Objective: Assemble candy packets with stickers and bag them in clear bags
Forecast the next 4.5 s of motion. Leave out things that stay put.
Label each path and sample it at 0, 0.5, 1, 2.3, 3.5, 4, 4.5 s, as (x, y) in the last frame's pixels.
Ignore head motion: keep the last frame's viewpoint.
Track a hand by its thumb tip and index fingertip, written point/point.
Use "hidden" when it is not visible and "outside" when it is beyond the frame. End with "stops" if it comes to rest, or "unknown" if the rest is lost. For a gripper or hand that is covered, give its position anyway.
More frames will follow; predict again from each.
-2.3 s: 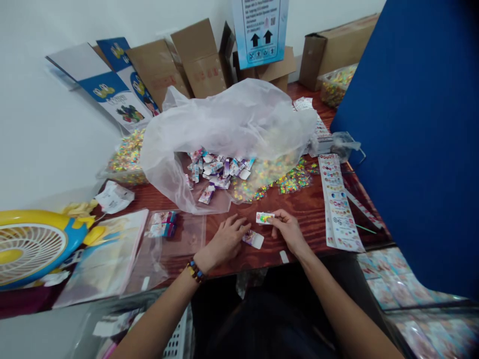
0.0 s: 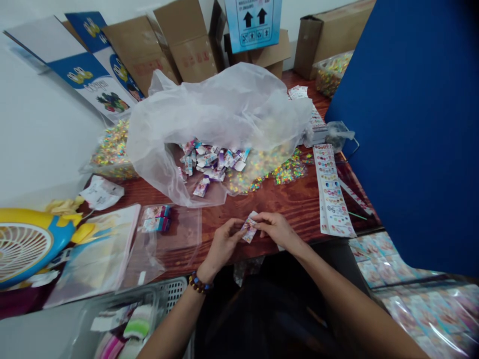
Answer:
small purple printed box: (249, 229) (250, 231) (252, 232) (253, 249) (252, 249) (225, 230) (224, 222)
left hand: (247, 231)/(248, 227) (248, 232)/(248, 220) (250, 232)/(249, 221) (252, 244)/(250, 232) (251, 242)/(251, 232) (222, 228)/(227, 221) (221, 220)/(223, 212)
right hand: (254, 225)/(249, 223) (253, 227)/(245, 224) (255, 227)/(252, 222) (257, 237)/(250, 235) (256, 239)/(251, 238) (272, 215)/(267, 211) (330, 183)/(324, 177)

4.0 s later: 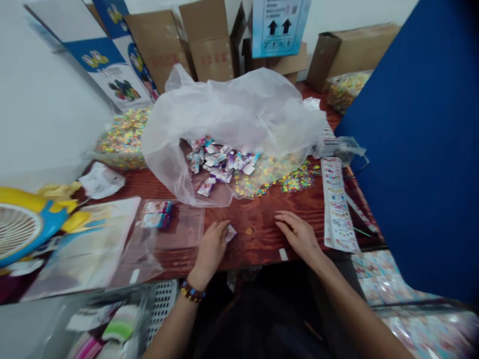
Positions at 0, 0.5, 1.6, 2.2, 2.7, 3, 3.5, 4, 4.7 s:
small purple printed box: (229, 233) (228, 224) (220, 228) stops
colorful sticker strip: (338, 204) (338, 203) (287, 230) (271, 244) (260, 243) (265, 252) (262, 237) (253, 234) (254, 233)
small clear candy packet: hidden hidden hidden hidden hidden hidden hidden (259, 194) (255, 232)
left hand: (226, 231)/(231, 223) (225, 222)/(228, 214) (290, 232)/(292, 231) (263, 234)/(267, 236) (254, 229)/(260, 230) (268, 242)/(271, 236) (258, 235)/(260, 227) (249, 231)/(249, 230) (253, 227)/(254, 227)
right hand: (280, 222)/(274, 217) (337, 196)/(331, 189) (296, 236)/(292, 219) (289, 221)/(282, 221) (268, 263)/(260, 261) (272, 233)/(268, 230) (264, 231)/(264, 228) (261, 198)/(258, 192) (270, 238)/(259, 238)

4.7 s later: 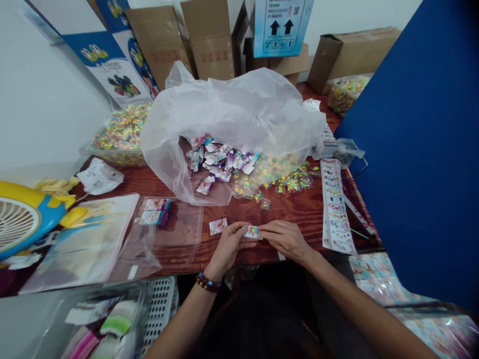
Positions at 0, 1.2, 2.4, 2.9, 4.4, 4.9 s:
colorful sticker strip: (252, 232) (264, 229) (275, 221) (267, 226) (261, 230) hidden
small clear candy packet: (254, 231) (264, 229) (276, 221) (269, 226) (262, 230) hidden
small blue printed box: hidden (217, 178) (255, 229) (254, 232) stops
left hand: (252, 226)/(253, 227) (221, 180)/(221, 175) (261, 239)/(254, 215) (252, 246)/(253, 228) stops
right hand: (268, 238)/(257, 237) (269, 229)/(268, 230) (281, 223)/(279, 224) (272, 225)/(270, 227) (262, 229)/(263, 230) (259, 235)/(251, 231)

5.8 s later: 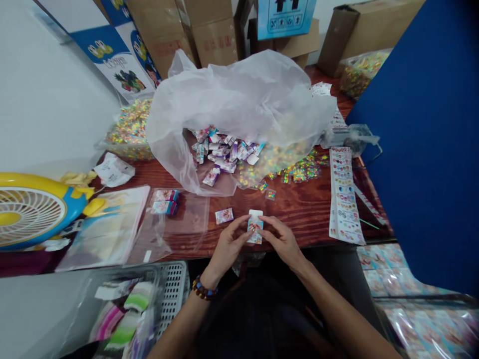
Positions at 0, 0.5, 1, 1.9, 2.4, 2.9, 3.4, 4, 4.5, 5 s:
small blue printed box: (255, 229) (256, 236) (257, 241) (259, 240) (262, 245) (257, 237) (224, 214) stops
colorful sticker strip: (344, 195) (344, 195) (344, 195) (344, 195) (344, 195) (344, 195) (344, 195) (343, 195) (286, 229) (273, 233)
left hand: (253, 232)/(252, 217) (257, 237)/(255, 227) (257, 240)/(252, 230) (259, 240)/(257, 224) (263, 243)/(261, 233) (258, 236)/(258, 221) (220, 219)/(220, 207) (221, 215)/(216, 199) (289, 227)/(294, 222) (273, 228)/(273, 217)
right hand: (260, 232)/(257, 219) (263, 229)/(257, 219) (261, 227)/(257, 226) (266, 232)/(258, 228) (268, 237)/(262, 235) (264, 230)/(262, 229) (336, 191)/(329, 182) (342, 189)/(337, 186) (292, 228)/(283, 220) (286, 226)/(279, 226)

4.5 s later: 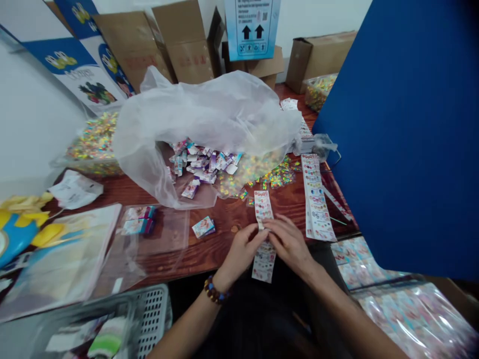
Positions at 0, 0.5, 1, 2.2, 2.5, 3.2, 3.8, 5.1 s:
colorful sticker strip: (264, 235) (252, 241) (242, 245) (241, 235) (233, 233) (237, 234) (245, 229) (249, 226)
small clear candy packet: (251, 201) (251, 201) (251, 201) (251, 201) (249, 203) (237, 233) (246, 229) (250, 229)
left hand: (266, 234)/(271, 228) (251, 236)/(251, 225) (237, 229)/(245, 233) (238, 234)/(240, 235) (231, 233)/(231, 233) (234, 232)/(236, 232) (240, 227)/(242, 227) (185, 146)/(186, 150)
right hand: (269, 234)/(261, 227) (263, 233)/(257, 233) (255, 249)/(242, 244) (246, 221)/(247, 227) (252, 202)/(255, 203) (241, 231)/(242, 232) (248, 227)/(247, 230) (255, 233)/(251, 232)

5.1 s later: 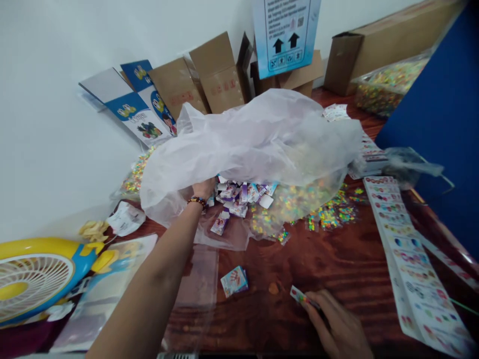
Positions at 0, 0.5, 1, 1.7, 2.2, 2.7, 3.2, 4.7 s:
colorful sticker strip: (299, 295) (313, 294) (311, 297) (302, 314) (303, 319) (305, 323) (303, 320) hidden
small clear candy packet: (299, 296) (316, 300) (317, 305) (306, 323) (306, 330) (309, 334) (306, 327) hidden
small pink printed box: hidden (264, 265) (286, 301) (292, 313) (293, 323) (297, 329) (294, 325) (293, 317)
left hand: (216, 175)/(217, 178) (259, 262)/(262, 239) (285, 317)/(280, 294) (285, 329)/(289, 302) (285, 334)/(292, 307) (288, 335)/(297, 310) (289, 336)/(295, 310) (290, 333)/(292, 305)
right hand: (310, 309)/(301, 302) (323, 302)/(316, 299) (316, 298)/(312, 300) (304, 315)/(298, 319) (304, 314)/(300, 317) (303, 315)/(300, 317) (305, 320)/(293, 310) (301, 319)/(293, 308)

